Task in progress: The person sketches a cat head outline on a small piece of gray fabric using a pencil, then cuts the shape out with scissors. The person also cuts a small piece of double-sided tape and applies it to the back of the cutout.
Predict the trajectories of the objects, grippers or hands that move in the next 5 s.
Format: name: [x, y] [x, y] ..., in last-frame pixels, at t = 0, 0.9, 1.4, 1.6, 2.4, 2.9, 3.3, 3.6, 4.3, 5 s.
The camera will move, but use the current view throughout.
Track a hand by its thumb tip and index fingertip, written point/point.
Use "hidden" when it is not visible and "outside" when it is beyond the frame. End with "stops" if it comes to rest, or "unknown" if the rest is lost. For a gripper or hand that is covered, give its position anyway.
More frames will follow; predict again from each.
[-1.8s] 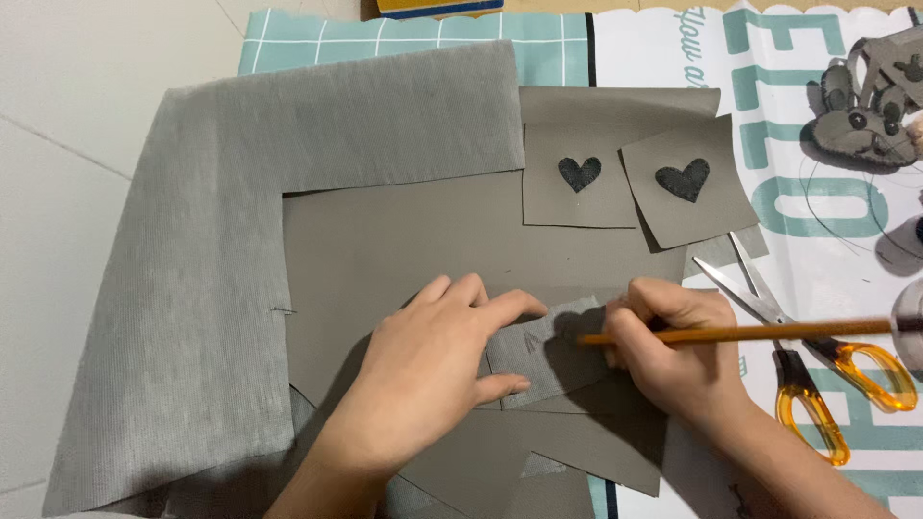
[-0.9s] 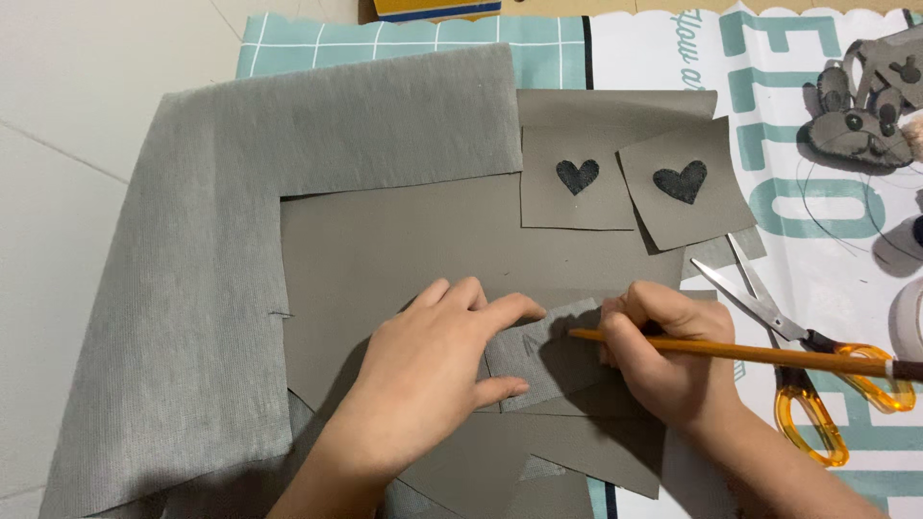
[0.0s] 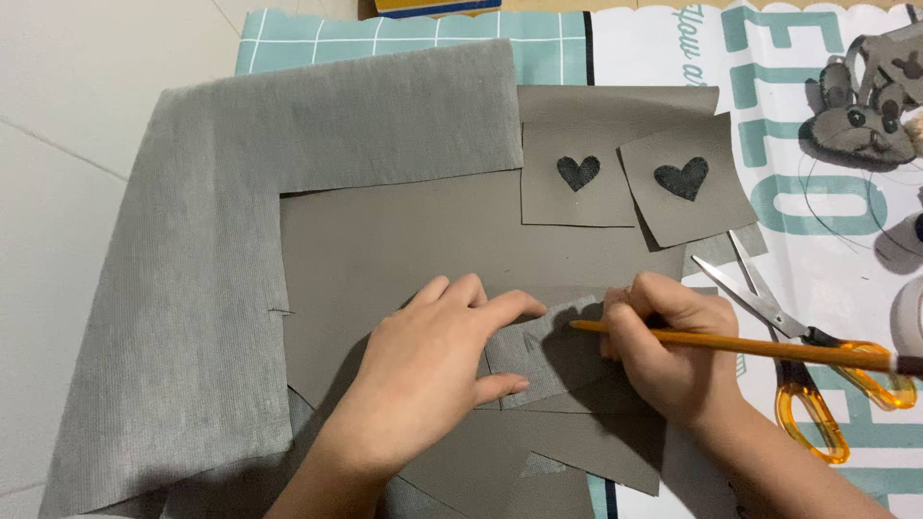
orange pencil: [750, 346] [751, 337] [742, 342] [747, 332] [749, 384] [744, 399] [742, 398] [742, 394] [749, 396] [665, 428]
left hand: [526, 392]/[537, 305] [523, 389]/[536, 305] [521, 390]/[536, 308] [521, 393]/[533, 309] [526, 393]/[529, 318] [523, 398]/[529, 320] [529, 396]/[530, 323] [530, 398]/[530, 324] [525, 396]/[529, 322] [525, 392]/[534, 314]
right hand: [613, 305]/[631, 337] [616, 312]/[638, 342] [607, 304]/[628, 334] [604, 310]/[628, 343] [618, 324]/[639, 358] [614, 336]/[644, 373] [608, 335]/[644, 372] [610, 325]/[641, 362] [627, 339]/[652, 370] [565, 375]/[593, 379]

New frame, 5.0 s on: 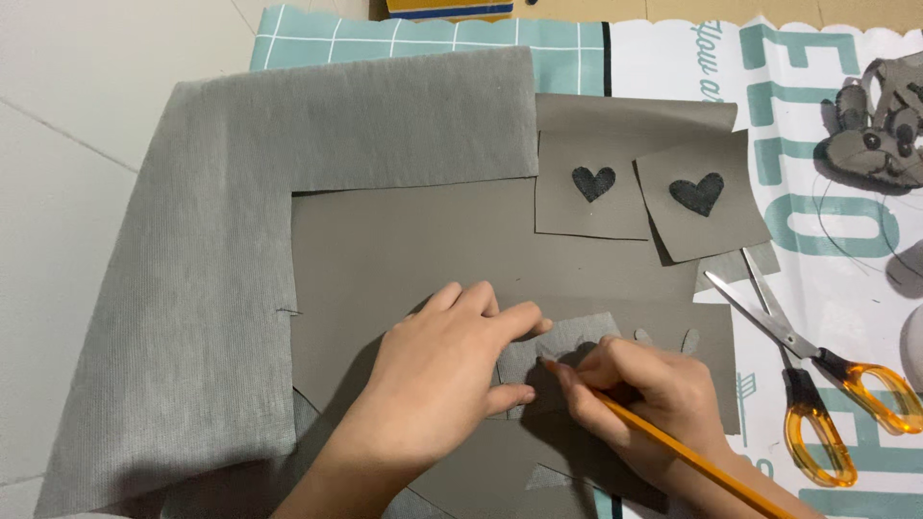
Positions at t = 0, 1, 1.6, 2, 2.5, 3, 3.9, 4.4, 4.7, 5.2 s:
orange pencil: [666, 443] [672, 450] [677, 441] [670, 446] [738, 411] [634, 443] [643, 451] [637, 457] [668, 450] [697, 452]
right hand: [567, 385]/[595, 390] [568, 395]/[601, 406] [606, 387]/[633, 406] [599, 392]/[633, 411] [663, 341]/[684, 376] [563, 395]/[593, 411] [569, 398]/[604, 416] [571, 409]/[611, 432] [590, 403]/[616, 423] [585, 393]/[607, 409]

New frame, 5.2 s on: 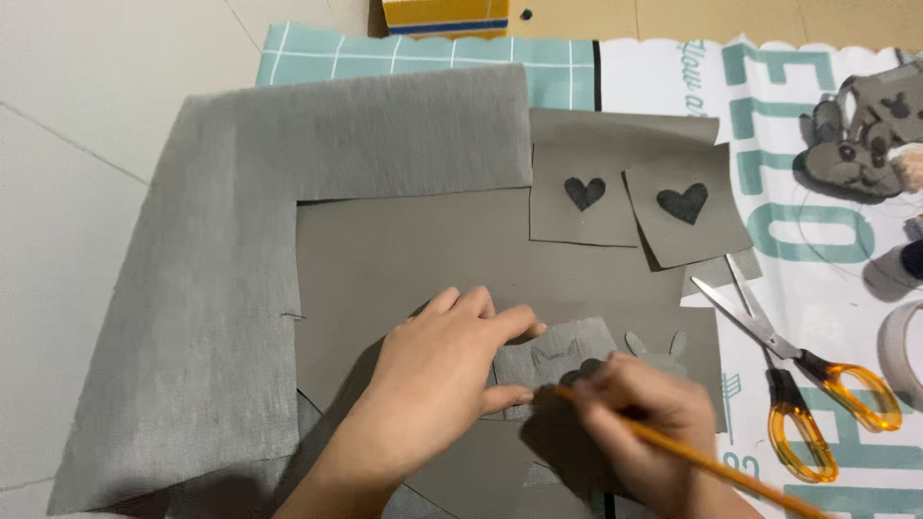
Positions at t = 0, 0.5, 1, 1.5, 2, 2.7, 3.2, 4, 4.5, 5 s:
orange pencil: [689, 454] [707, 337] [666, 350] [668, 359] [674, 362] [742, 344] [726, 377] stops
small gray fabric piece with cat sketch: [555, 366] [542, 342] [540, 340] [544, 343] [544, 344] [549, 346] stops
left hand: [524, 403]/[534, 328] [521, 382]/[522, 317] [519, 379]/[523, 315] [516, 380]/[527, 314] [521, 386]/[525, 317] stops
right hand: [580, 397]/[602, 413] [579, 297]/[596, 335] [548, 324]/[577, 353] [558, 336]/[583, 353] [558, 328]/[586, 351] [606, 324]/[629, 354] [605, 320]/[613, 352] stops

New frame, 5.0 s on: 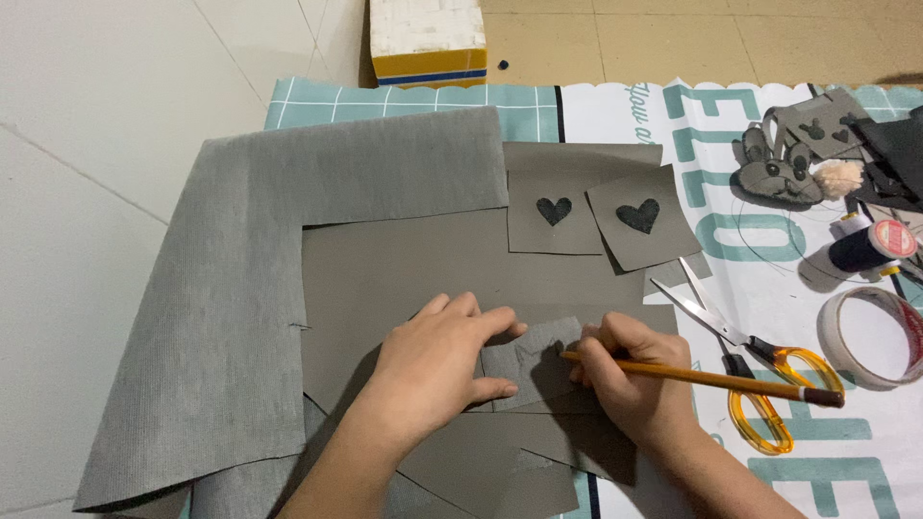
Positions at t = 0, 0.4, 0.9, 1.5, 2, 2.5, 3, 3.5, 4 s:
orange pencil: [698, 376] [699, 378] [698, 376] [705, 382] [710, 377] [717, 380] [715, 430] [655, 456] [657, 456]
right hand: [585, 337]/[595, 362] [586, 336]/[597, 365] [586, 334]/[599, 363] [590, 340]/[602, 367] [592, 337]/[597, 362] [597, 350]/[607, 372] [577, 372]/[599, 384] [551, 401]/[579, 414] [566, 402]/[588, 417]

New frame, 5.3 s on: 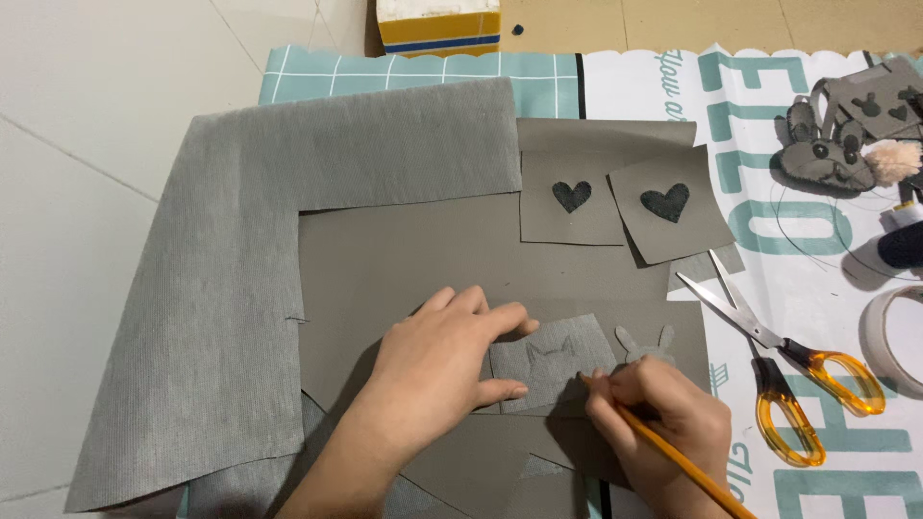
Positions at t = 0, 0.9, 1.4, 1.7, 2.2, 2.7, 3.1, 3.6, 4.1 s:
orange pencil: [669, 450] [759, 366] [725, 307] [681, 333] [680, 301] [690, 321] stops
small gray fabric piece with cat sketch: [549, 363] [552, 349] [543, 307] [527, 305] [530, 313] stops
left hand: [525, 400]/[528, 325] [516, 372]/[515, 321] [523, 314]/[523, 268] [512, 309]/[510, 287] [517, 310]/[513, 294] stops
right hand: [594, 385]/[626, 408] [655, 290]/[665, 293] [615, 248]/[628, 254] [588, 275]/[601, 268] [579, 274]/[592, 307] [574, 295]/[592, 321] [577, 304]/[598, 329] stops

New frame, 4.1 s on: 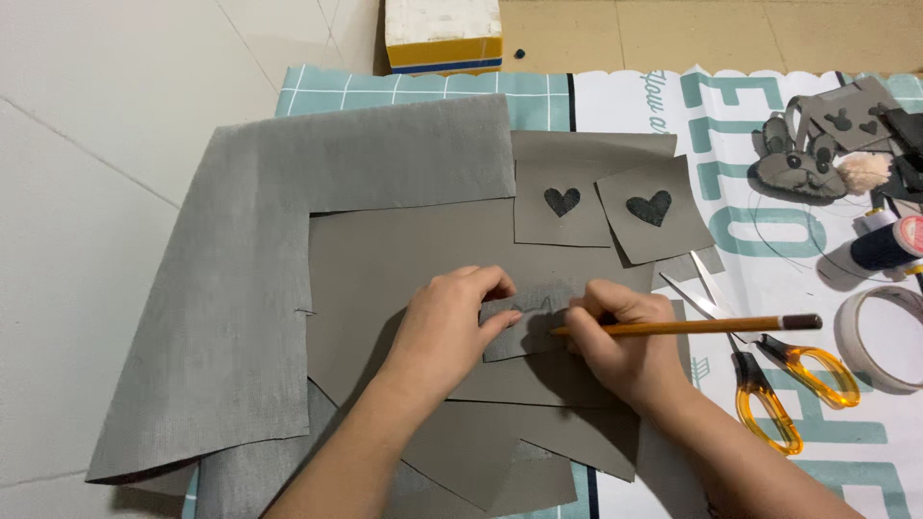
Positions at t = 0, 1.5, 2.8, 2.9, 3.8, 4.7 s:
orange pencil: [684, 327] [655, 304] [682, 335] [682, 335] [673, 330] [703, 291]
small gray fabric piece with cat sketch: [528, 320] [524, 334] [525, 330] [525, 329] [525, 326] [541, 240]
left hand: [518, 317]/[504, 300] [510, 310]/[506, 303] [513, 313]/[508, 305] [513, 313]/[509, 307] [514, 310]/[508, 305] [504, 251]/[489, 234]
right hand: [571, 309]/[591, 329] [540, 320]/[560, 328] [570, 297]/[593, 332] [570, 299]/[594, 332] [568, 317]/[586, 336] [598, 250]/[628, 248]

